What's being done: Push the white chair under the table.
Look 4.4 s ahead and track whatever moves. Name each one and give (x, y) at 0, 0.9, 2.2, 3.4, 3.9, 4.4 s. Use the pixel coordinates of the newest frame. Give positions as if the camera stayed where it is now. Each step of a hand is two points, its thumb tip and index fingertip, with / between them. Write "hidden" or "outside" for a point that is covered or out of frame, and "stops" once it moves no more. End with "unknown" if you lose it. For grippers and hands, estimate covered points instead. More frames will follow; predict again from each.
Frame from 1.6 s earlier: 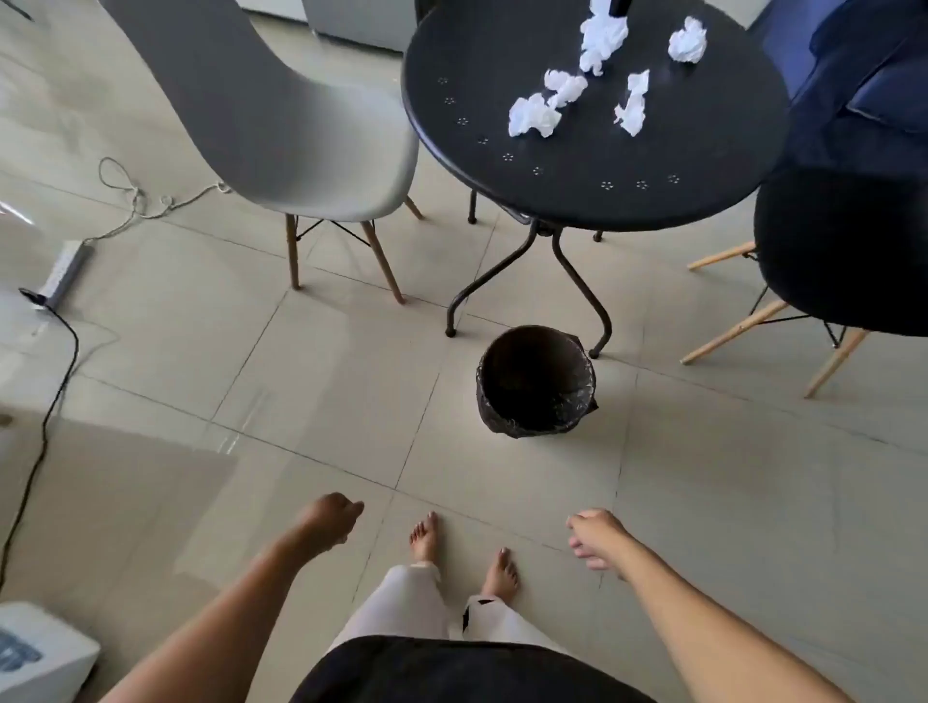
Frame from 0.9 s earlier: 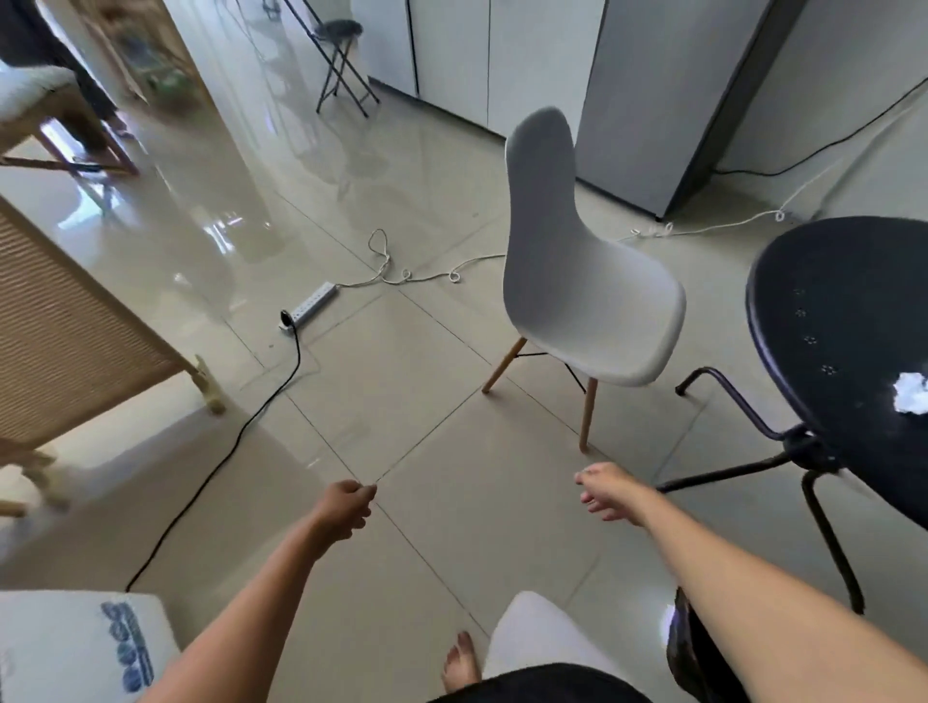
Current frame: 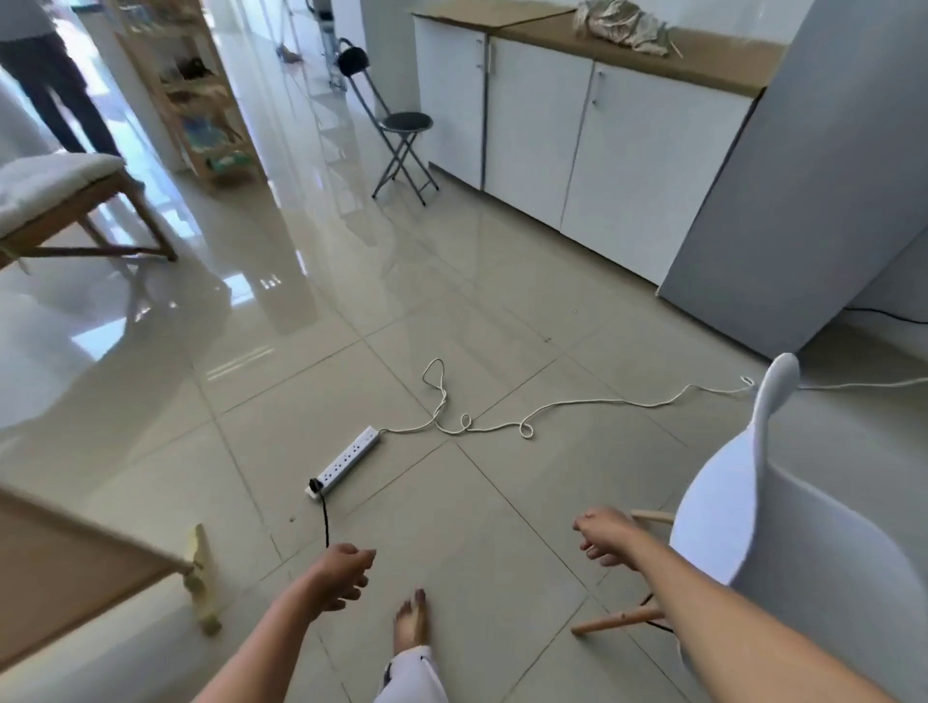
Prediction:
white chair: (776, 544) (776, 544) (763, 584) (895, 688) outside outside
left hand: (371, 555)/(368, 573) (550, 324)/(540, 326) (822, 356)/(819, 383) outside outside outside
right hand: (582, 525)/(574, 530) (644, 393)/(636, 394) (796, 480)/(797, 502) outside outside outside

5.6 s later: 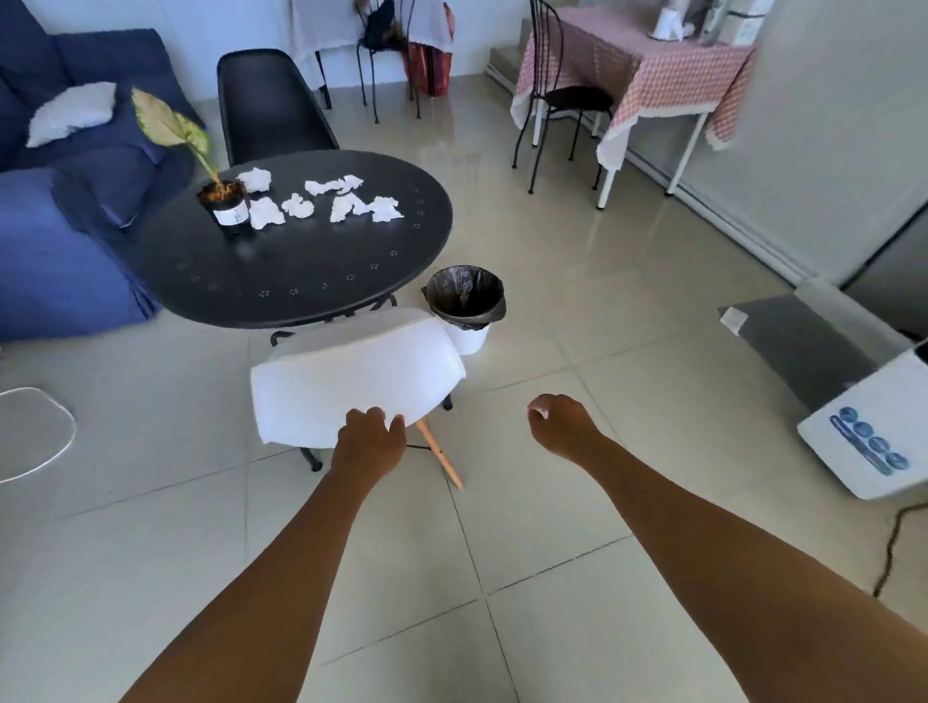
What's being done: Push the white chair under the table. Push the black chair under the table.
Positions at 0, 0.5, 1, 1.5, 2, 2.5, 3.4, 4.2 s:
left hand: (395, 415)/(380, 420) (618, 519)/(593, 523) (694, 442)/(667, 455) (663, 309)/(665, 312) (641, 219)/(645, 223) (566, 164)/(571, 165) (460, 118)/(466, 117) (367, 98)/(373, 99)
right hand: (535, 412)/(528, 408) (777, 579)/(758, 576) (861, 516)/(861, 518) (790, 326)/(786, 329) (728, 211)/(728, 212) (625, 146)/(626, 145) (484, 92)/(485, 93) (380, 72)/(381, 68)

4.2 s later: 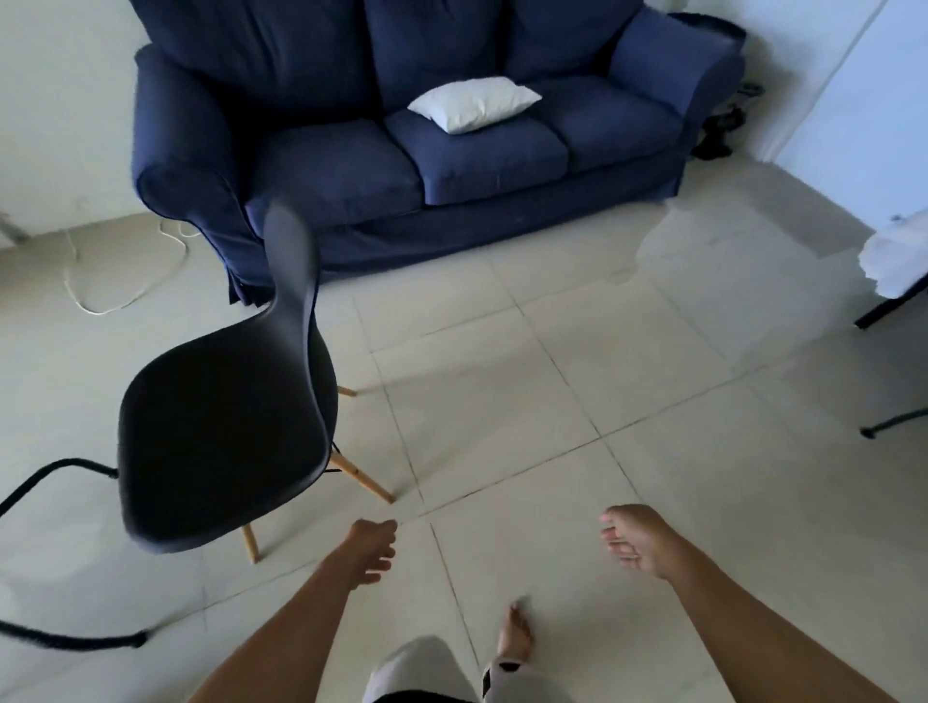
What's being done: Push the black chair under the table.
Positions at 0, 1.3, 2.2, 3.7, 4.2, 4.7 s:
black chair with wooden legs: (246, 406) (246, 406) (258, 394) (88, 474) (77, 470) (90, 447)
left hand: (397, 523)/(397, 544) (391, 314)/(397, 341) (317, 248)/(282, 248) (53, 326)/(35, 342) (47, 311)/(43, 325) (58, 293)/(61, 322)
right hand: (606, 520)/(606, 528) (397, 186)/(395, 198) (307, 221)/(277, 227) (64, 287)/(41, 299) (56, 272)/(36, 279) (79, 272)/(61, 278)

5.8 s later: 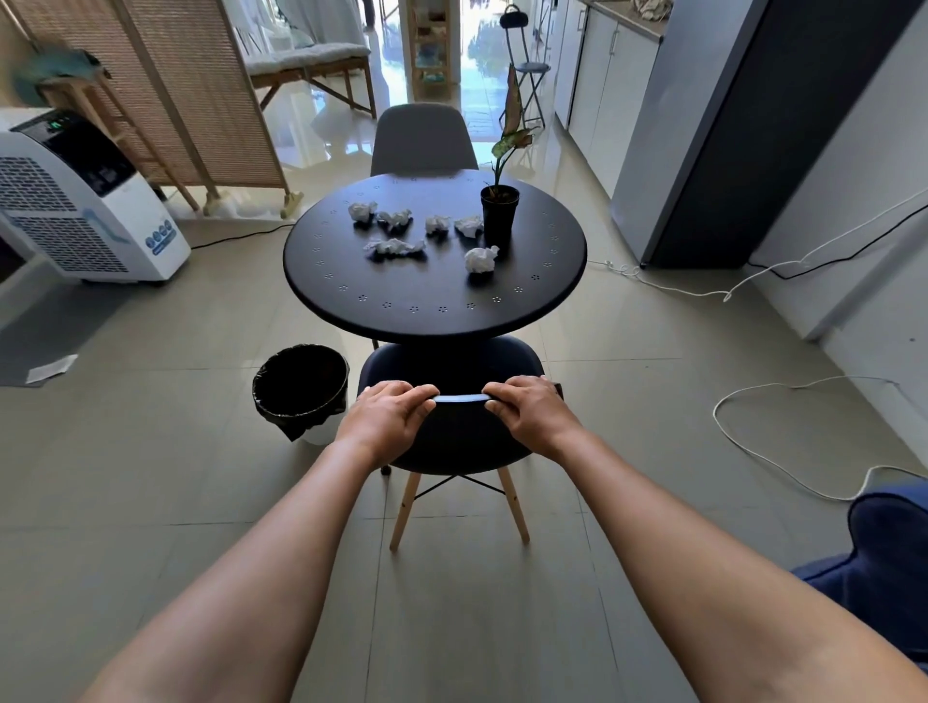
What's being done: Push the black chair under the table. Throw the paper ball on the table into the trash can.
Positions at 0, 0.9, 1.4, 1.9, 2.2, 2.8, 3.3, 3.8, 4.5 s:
black chair with wooden legs: (457, 410) (458, 420) (481, 389) stops
left hand: (430, 397)/(435, 380) (417, 420)/(406, 382) (284, 629)/(272, 600) outside outside outside (10, 317)/(5, 322) (162, 228)/(150, 230) (291, 188)/(285, 199)
right hand: (489, 400)/(482, 387) (487, 430)/(485, 392) (449, 553)/(451, 555) (255, 615)/(265, 629) (144, 617)/(143, 633) (111, 404)/(98, 409) (138, 304)/(127, 305) (222, 254)/(222, 262) (273, 219)/(272, 219)

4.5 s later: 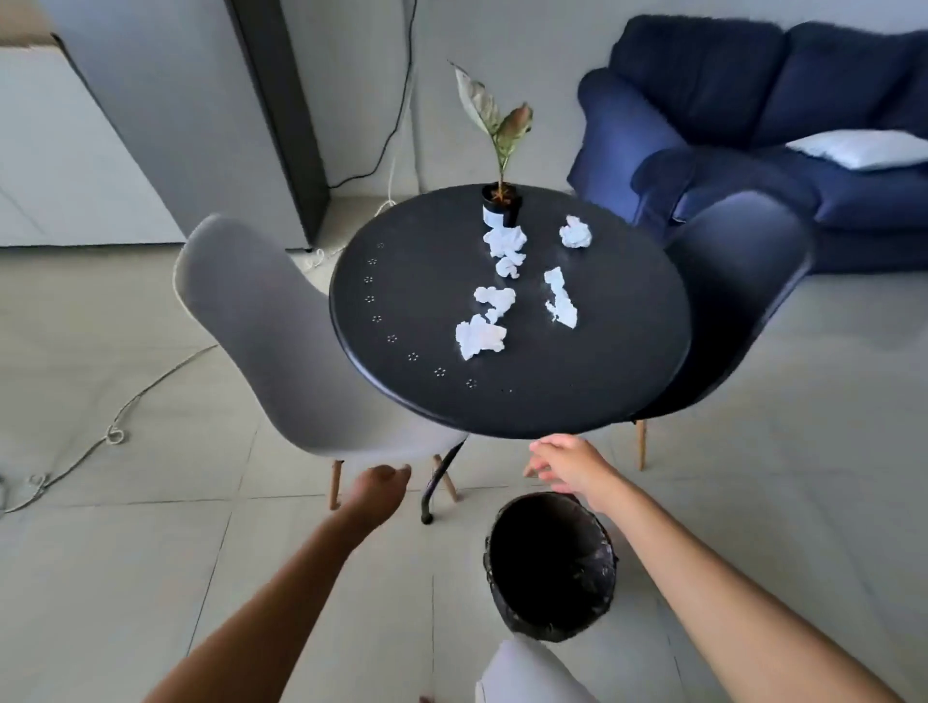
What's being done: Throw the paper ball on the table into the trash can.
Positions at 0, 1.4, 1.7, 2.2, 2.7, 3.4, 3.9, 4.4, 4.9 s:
crumpled white paper ball: (480, 336) (486, 333) (499, 340) (576, 452) (554, 530) (552, 539) hidden hidden hidden
elongated crumpled white paper ball: (560, 297) (559, 300) (572, 333) (635, 515) (600, 579) hidden hidden hidden hidden
left hand: (407, 458)/(407, 486) (485, 333)/(479, 331) (493, 341)/(493, 339) (577, 457)/(584, 452) (553, 528)/(558, 522) (558, 542)/(559, 522) (576, 524)/(576, 515) (529, 368)/(521, 372) (468, 255)/(480, 240)
right hand: (537, 444)/(531, 450) (570, 306)/(570, 312) (579, 339)/(569, 348) (632, 518)/(630, 517) (596, 584)/(593, 587) (591, 590)/(587, 584) (633, 570)/(626, 562) (641, 415)/(633, 410) (511, 315)/(514, 279)

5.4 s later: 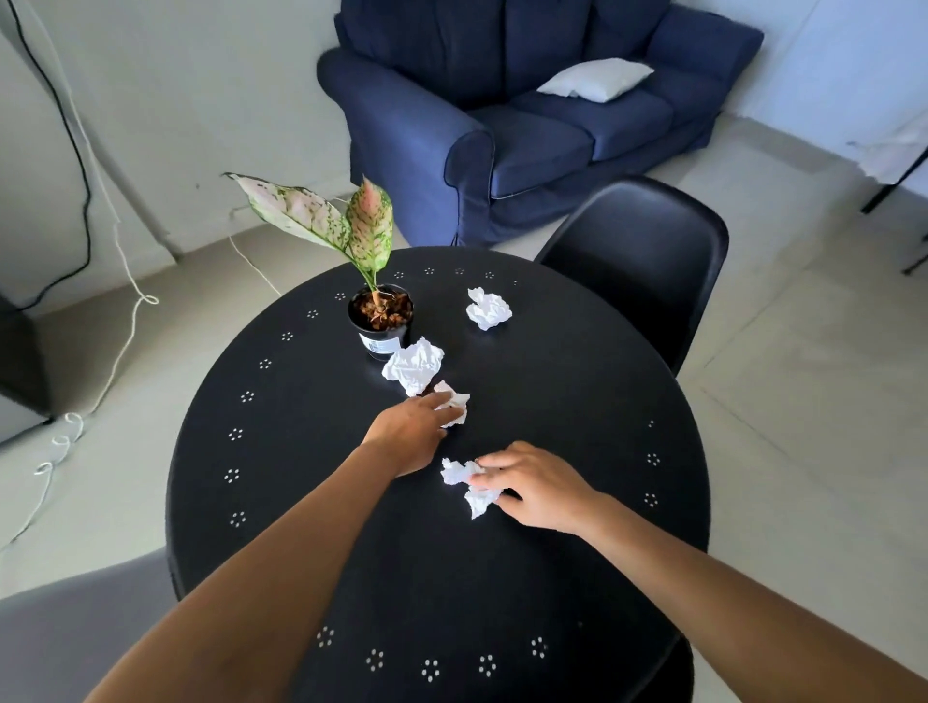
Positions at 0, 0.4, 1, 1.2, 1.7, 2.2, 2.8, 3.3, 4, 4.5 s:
crumpled white paper ball: (473, 484) (504, 487) (822, 612) (880, 683) (725, 683) (676, 653) hidden hidden hidden hidden
small crumpled white paper ball: (452, 404) (467, 420) (770, 565) (805, 642) (677, 668) (647, 655) hidden hidden hidden hidden
large crumpled white paper ball: (413, 365) (413, 365) (413, 365) (413, 365) (413, 365) (413, 365) (413, 365) (413, 365) (425, 360) (433, 373)
left hand: (440, 426)/(461, 405) (461, 427)/(475, 423) (768, 573)/(776, 566) (801, 651)/(812, 623) (682, 669)/(674, 648) (649, 670)/(638, 641) (800, 633)/(774, 605) (561, 470)/(543, 457) (438, 380)/(430, 345) (423, 382)/(433, 377)
right hand: (496, 487)/(466, 477) (542, 490)/(515, 483) (856, 656)/(828, 625) outside/(889, 683) outside/(733, 680) (686, 684)/(689, 654) (837, 619)/(820, 592) (670, 442)/(656, 414) (491, 328)/(471, 290) (500, 325)/(483, 322)

